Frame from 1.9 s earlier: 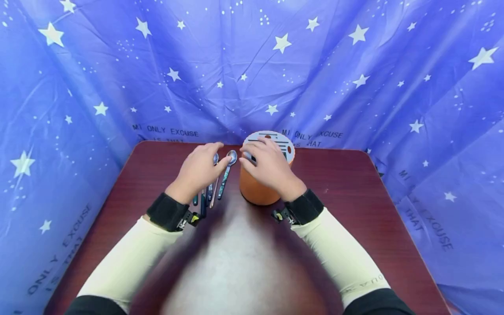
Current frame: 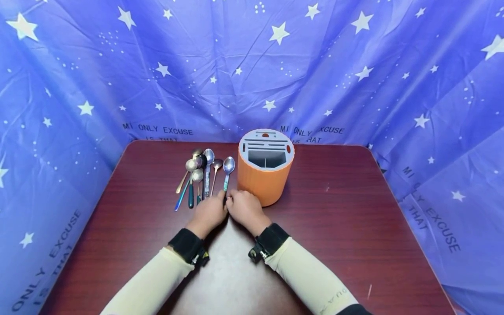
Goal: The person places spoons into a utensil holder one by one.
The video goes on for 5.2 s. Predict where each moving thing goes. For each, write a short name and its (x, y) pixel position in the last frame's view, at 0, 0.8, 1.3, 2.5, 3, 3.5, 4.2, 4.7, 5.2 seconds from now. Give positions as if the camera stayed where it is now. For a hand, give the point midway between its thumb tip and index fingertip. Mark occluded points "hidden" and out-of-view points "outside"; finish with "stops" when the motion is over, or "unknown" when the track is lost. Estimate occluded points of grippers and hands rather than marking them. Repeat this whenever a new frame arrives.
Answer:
silver spoon with green patterned handle: (226, 182) (228, 199) (228, 214) (226, 222) (225, 213) (227, 201) (236, 193) (245, 187) (252, 179)
left hand: (228, 201) (230, 227) (233, 250) (232, 246) (232, 240) (233, 222) (241, 214) (250, 209) (258, 204)
right hand: (233, 199) (234, 204) (233, 206) (228, 216) (225, 204) (229, 195) (238, 184) (247, 177) (254, 169)

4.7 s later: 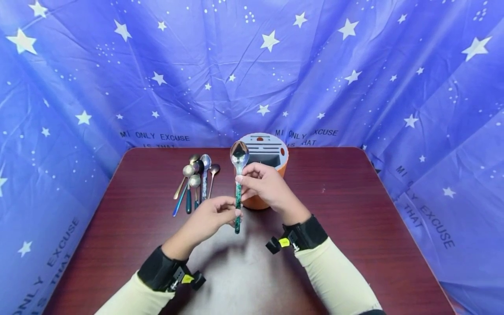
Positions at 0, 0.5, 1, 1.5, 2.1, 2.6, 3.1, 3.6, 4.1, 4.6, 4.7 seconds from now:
silver spoon with green patterned handle: (239, 188) (246, 180) (255, 170) (263, 149) (266, 130) (263, 129) (259, 141) (256, 153) (246, 152) stops
left hand: (245, 211) (253, 205) (262, 194) (265, 173) (265, 151) (263, 148) (258, 148) (255, 148) (246, 148) (233, 161) (230, 166)
right hand: (242, 179) (248, 171) (257, 158) (263, 138) (266, 121) (264, 121) (260, 136) (258, 147) (263, 140) (245, 153) (241, 156)

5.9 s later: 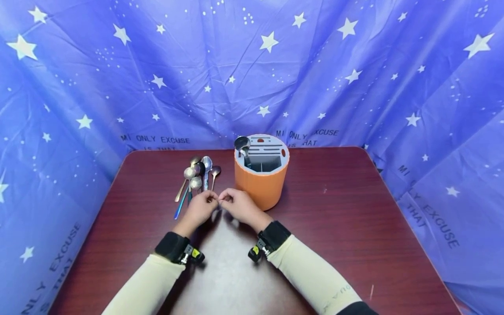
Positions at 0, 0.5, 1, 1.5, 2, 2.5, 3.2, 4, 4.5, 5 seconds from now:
slim copper spoon: (213, 186) (213, 186) (211, 187) (211, 189) (215, 194) (217, 204) (216, 212) (223, 224) (227, 225) (228, 223)
left hand: (220, 202) (218, 199) (215, 193) (213, 194) (215, 198) (218, 210) (219, 218) (226, 228) (231, 233) (232, 236)
right hand: (222, 202) (223, 205) (224, 206) (225, 208) (225, 211) (225, 213) (226, 214) (227, 218) (229, 217) (230, 216)

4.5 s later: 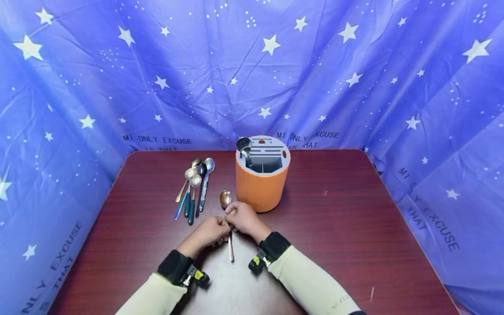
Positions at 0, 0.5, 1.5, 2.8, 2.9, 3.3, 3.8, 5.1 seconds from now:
slim copper spoon: (228, 225) (229, 223) (236, 222) (254, 197) (256, 193) (262, 184) (268, 169) (275, 139)
left hand: (232, 233) (232, 237) (240, 244) (258, 225) (259, 223) (263, 216) (268, 202) (278, 165)
right hand: (230, 217) (231, 216) (238, 212) (258, 185) (260, 182) (267, 170) (274, 154) (283, 121)

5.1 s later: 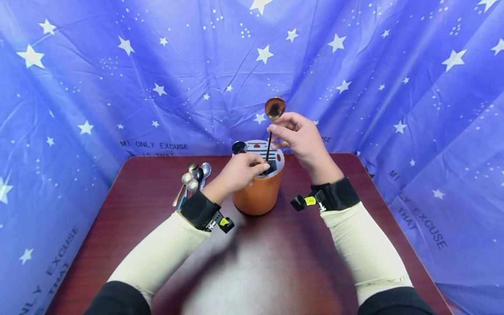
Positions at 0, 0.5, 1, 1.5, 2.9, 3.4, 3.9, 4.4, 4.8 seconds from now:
slim copper spoon: (269, 143) (267, 148) (264, 160) (257, 156) stops
left hand: (272, 167) (269, 170) (266, 168) (266, 169) (227, 203) (217, 208) (203, 200) stops
right hand: (276, 125) (274, 133) (268, 149) (268, 155) (224, 199) (222, 209) (224, 213) stops

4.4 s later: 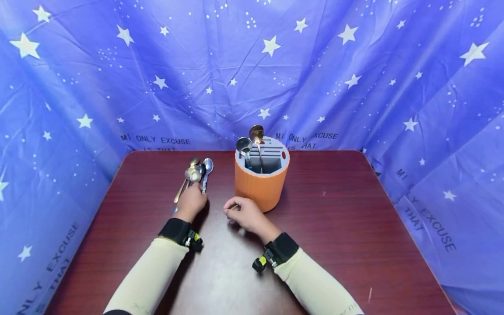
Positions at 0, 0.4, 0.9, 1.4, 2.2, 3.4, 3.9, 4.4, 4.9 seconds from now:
silver spoon with dark marbled handle: (205, 184) (205, 186) (213, 195) (218, 209) (228, 230) (234, 235) (234, 225) (235, 219) (237, 213)
left hand: (205, 194) (206, 197) (212, 207) (217, 224) (231, 248) (240, 252) (240, 248) (240, 238) (241, 228)
right hand: (227, 212) (228, 213) (228, 214) (230, 212) (232, 221) (237, 227) (234, 216) (235, 210) (238, 203)

